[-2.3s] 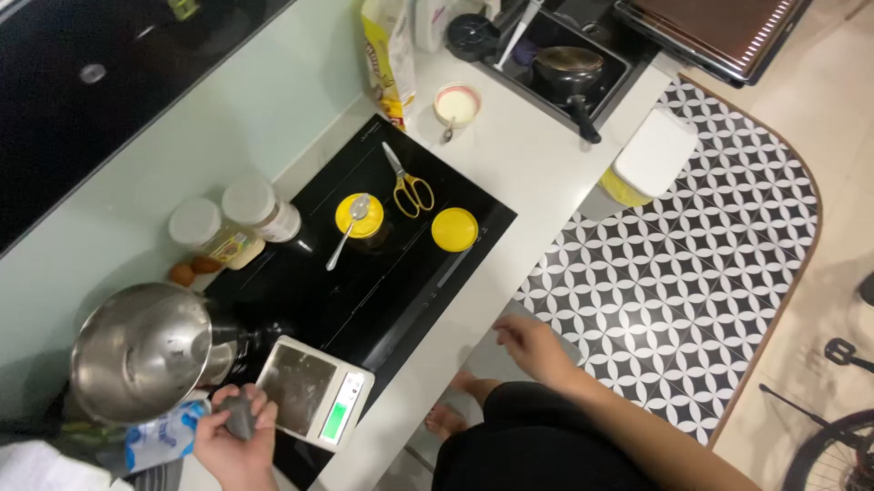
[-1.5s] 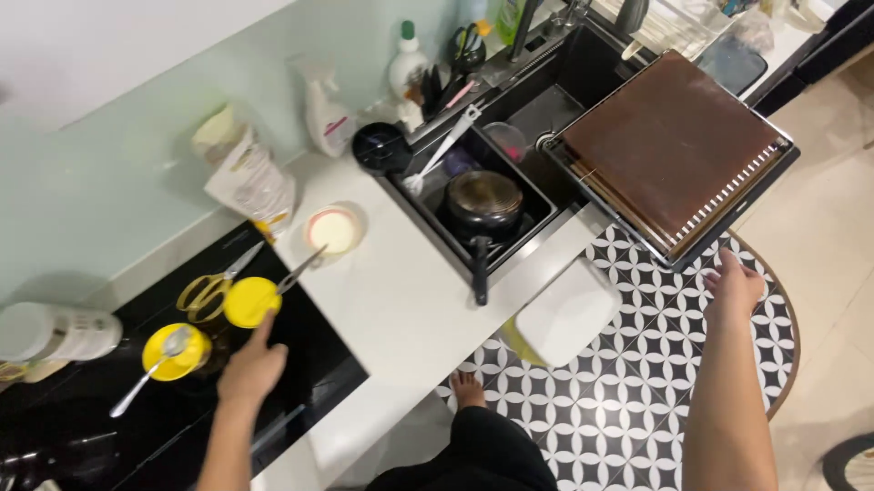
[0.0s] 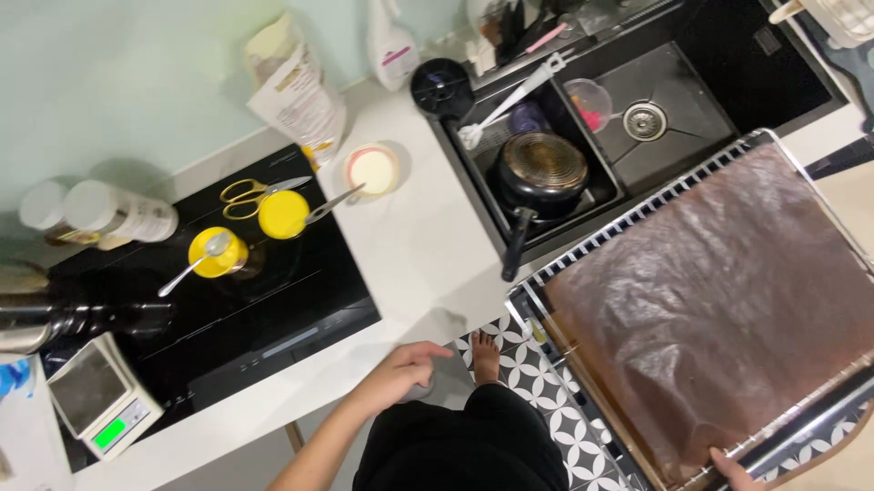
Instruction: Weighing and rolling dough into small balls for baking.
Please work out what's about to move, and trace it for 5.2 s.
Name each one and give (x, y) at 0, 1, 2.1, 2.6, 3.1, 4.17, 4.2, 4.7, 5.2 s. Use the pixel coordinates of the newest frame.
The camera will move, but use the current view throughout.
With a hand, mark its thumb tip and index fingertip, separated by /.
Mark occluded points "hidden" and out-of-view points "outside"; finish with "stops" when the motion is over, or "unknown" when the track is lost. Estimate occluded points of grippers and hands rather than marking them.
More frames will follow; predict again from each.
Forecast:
small dark grey dough ball: hidden (214, 417) (209, 380) hidden hidden hidden hidden hidden hidden
baking tray with rack and brown liner: (710, 314) (391, 365) (367, 330) (356, 321) stops
left hand: (423, 376)/(448, 357) (221, 407)/(241, 389) (213, 362)/(217, 360) (222, 365)/(217, 333) (258, 419)/(260, 361) outside outside outside outside
right hand: (708, 443)/(713, 436) (402, 467)/(413, 462) (417, 390)/(419, 387) (432, 390)/(432, 407) (383, 379)/(393, 335) outside outside outside outside

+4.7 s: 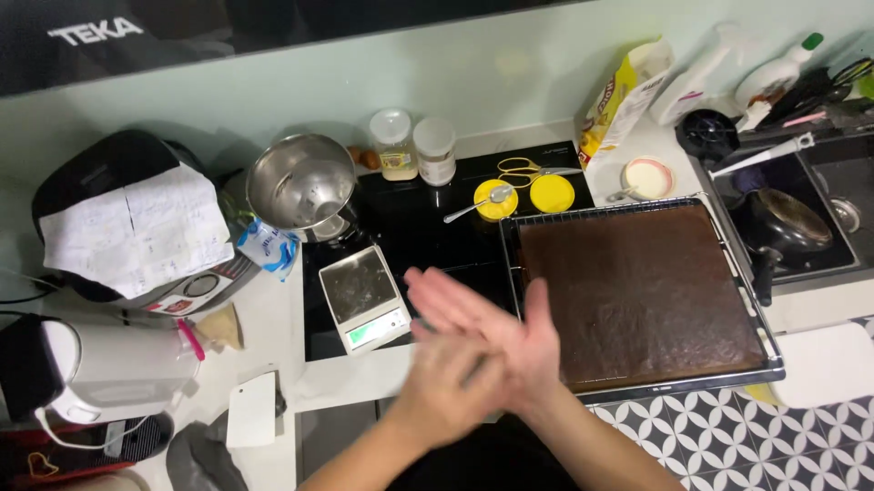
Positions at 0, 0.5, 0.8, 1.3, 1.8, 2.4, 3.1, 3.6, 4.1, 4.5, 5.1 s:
left hand: (506, 382)/(506, 360) (540, 381)/(532, 372) (543, 370)/(537, 363) (531, 339)/(520, 333) (525, 341)/(513, 326) (531, 350)/(519, 333) (544, 357)/(533, 341) (538, 346)/(531, 334) (559, 369)/(548, 352) stops
right hand: (542, 278)/(422, 279) (544, 258)/(414, 276) (541, 251)/(411, 274) (538, 248)/(411, 276) (549, 244)/(430, 265) (554, 248)/(432, 268) (553, 267)/(430, 288) (560, 257)/(441, 277) (557, 248)/(435, 272) (552, 257)/(434, 278) (554, 255)/(434, 274)

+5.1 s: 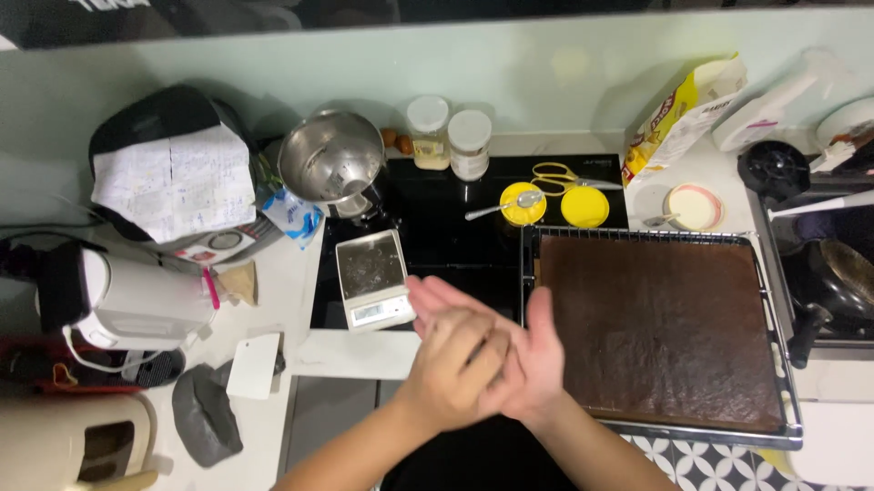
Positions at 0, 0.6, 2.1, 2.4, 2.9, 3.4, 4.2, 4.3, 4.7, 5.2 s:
small dark grey dough ball: hidden hidden hidden hidden (494, 366) (524, 401) (515, 380) (514, 395) (487, 358) (505, 380)
left hand: (533, 401)/(525, 383) (528, 390)/(522, 368) (532, 378)/(525, 365) (538, 381)/(529, 362) (538, 377)/(531, 356) (545, 399)/(538, 378) (550, 395)/(541, 365) (540, 399)/(533, 373) (534, 380)/(524, 355) (535, 386)/(527, 363)
right hand: (552, 282)/(426, 279) (549, 289)/(427, 286) (552, 293)/(424, 295) (556, 289)/(425, 292) (565, 285)/(437, 283) (570, 281)/(440, 280) (550, 285)/(426, 290) (562, 282)/(434, 285) (549, 289)/(429, 290) (553, 280)/(433, 288)

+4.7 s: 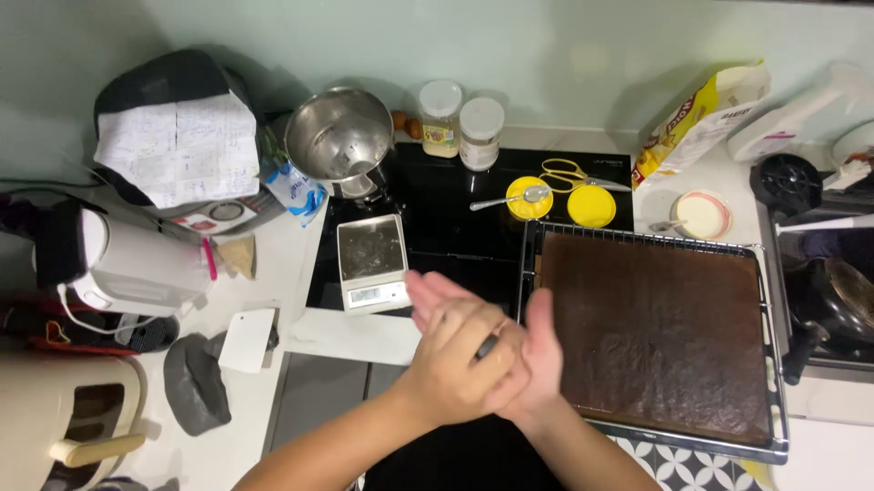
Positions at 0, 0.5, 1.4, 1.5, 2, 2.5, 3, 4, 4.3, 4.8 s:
small dark grey dough ball: (485, 348) (501, 372) (558, 347) (555, 344) (538, 350) (520, 358) (499, 366) hidden hidden hidden
left hand: (530, 374)/(522, 348) (530, 380)/(525, 356) (589, 381)/(576, 305) (607, 409)/(599, 309) (565, 417)/(569, 359) (552, 387)/(548, 367) (535, 377)/(529, 354) (546, 390)/(538, 375) (541, 367)/(537, 349) (538, 378)/(535, 351)
right hand: (553, 283)/(430, 275) (558, 274)/(435, 273) (611, 285)/(510, 270) (611, 283)/(510, 267) (598, 285)/(478, 284) (574, 294)/(445, 286) (577, 289)/(449, 281) (558, 288)/(431, 283) (572, 279)/(435, 273) (597, 278)/(456, 265)

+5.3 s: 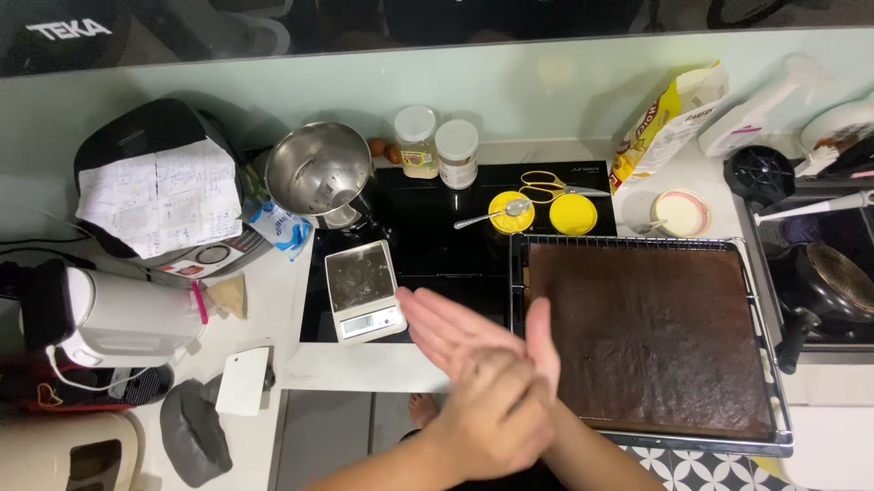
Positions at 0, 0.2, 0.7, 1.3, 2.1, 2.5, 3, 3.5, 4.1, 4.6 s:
small dark grey dough ball: hidden (477, 362) (493, 398) (507, 405) (504, 404) (502, 403) (507, 396) (475, 368) (472, 370) hidden
left hand: (540, 409)/(532, 387) (518, 391)/(510, 367) (519, 404)/(511, 380) (529, 404)/(523, 383) (534, 389)/(530, 371) (527, 406)/(524, 384) (539, 406)/(532, 382) (518, 393)/(508, 371) (512, 392)/(503, 378) (515, 397)/(510, 372)
right hand: (555, 291)/(422, 292) (545, 298)/(420, 299) (554, 293)/(429, 293) (557, 293)/(432, 293) (546, 300)/(424, 299) (556, 299)/(433, 298) (546, 301)/(421, 303) (541, 306)/(423, 307) (529, 304)/(412, 312) (546, 297)/(424, 303)

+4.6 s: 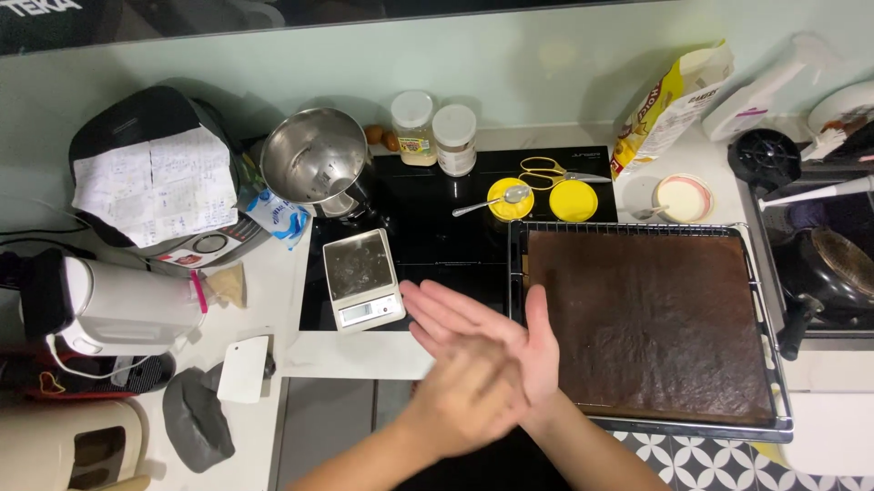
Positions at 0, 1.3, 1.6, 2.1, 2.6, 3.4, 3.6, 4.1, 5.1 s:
small dark grey dough ball: hidden (492, 349) (513, 349) (557, 306) (569, 271) (580, 269) stops
white plastic dough scraper: (242, 368) (242, 368) (242, 368) (242, 368) (242, 368) (242, 368) (243, 369) (216, 360) (251, 418)
left hand: (513, 385)/(508, 360) (503, 387)/(469, 322) (540, 385)/(516, 310) (574, 305)/(576, 290) (580, 285)/(589, 250) (437, 350)/(435, 341) (233, 392)/(224, 394) (188, 372)/(175, 371) (215, 413)/(203, 417)
right hand: (545, 284)/(421, 291) (540, 270)/(430, 280) (566, 277)/(465, 278) (629, 308)/(589, 305) (593, 352)/(628, 306) (558, 322)/(569, 286) (468, 326)/(468, 299) (242, 376)/(240, 342) (303, 296)/(280, 263)

